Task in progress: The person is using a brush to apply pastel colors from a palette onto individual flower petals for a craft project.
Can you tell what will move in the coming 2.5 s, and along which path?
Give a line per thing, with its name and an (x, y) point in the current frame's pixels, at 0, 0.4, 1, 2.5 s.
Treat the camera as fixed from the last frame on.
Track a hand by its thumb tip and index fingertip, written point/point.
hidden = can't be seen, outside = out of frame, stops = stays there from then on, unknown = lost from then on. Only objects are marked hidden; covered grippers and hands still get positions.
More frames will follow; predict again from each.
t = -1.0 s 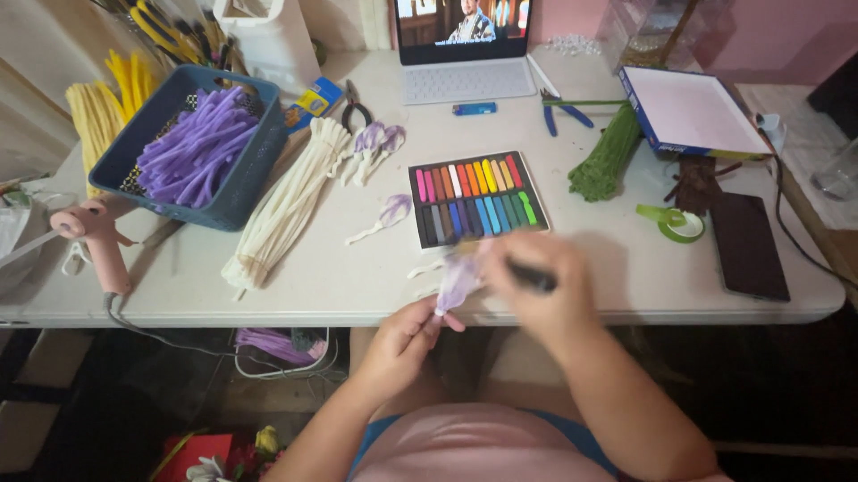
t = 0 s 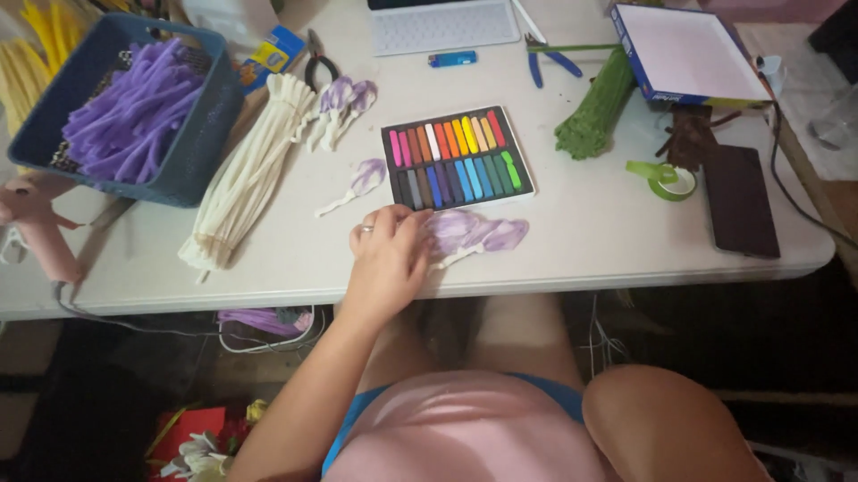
black and gold makeup brush: hidden hidden (543, 187) (542, 247)
purple and white pipe-cleaner petal: (362, 181) (362, 181) (362, 181) (368, 242)
left hand: (429, 247)/(427, 222) (435, 273)/(414, 218) (432, 238)/(399, 185) (364, 278)/(368, 272)

